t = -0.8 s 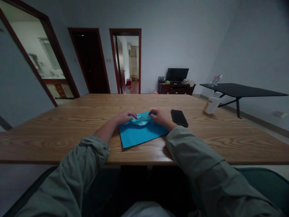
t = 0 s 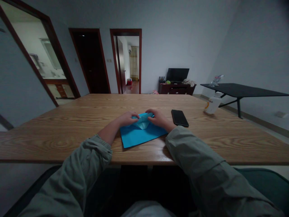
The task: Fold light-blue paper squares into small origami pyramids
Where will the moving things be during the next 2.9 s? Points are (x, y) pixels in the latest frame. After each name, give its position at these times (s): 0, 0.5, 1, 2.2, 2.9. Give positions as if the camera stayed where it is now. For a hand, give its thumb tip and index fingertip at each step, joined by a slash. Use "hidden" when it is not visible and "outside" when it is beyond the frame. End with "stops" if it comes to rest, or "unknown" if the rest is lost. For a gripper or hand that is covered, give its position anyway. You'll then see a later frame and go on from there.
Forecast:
light-blue folded origami paper: (143, 121) (143, 121) (144, 122) (135, 103) (136, 107)
left hand: (138, 120)/(141, 120) (142, 122)/(141, 120) (143, 125)/(141, 124) (135, 100)/(136, 97) unknown
right hand: (149, 118)/(145, 113) (146, 123)/(142, 110) (146, 124)/(141, 113) (140, 106)/(141, 105) (137, 110)/(137, 110)

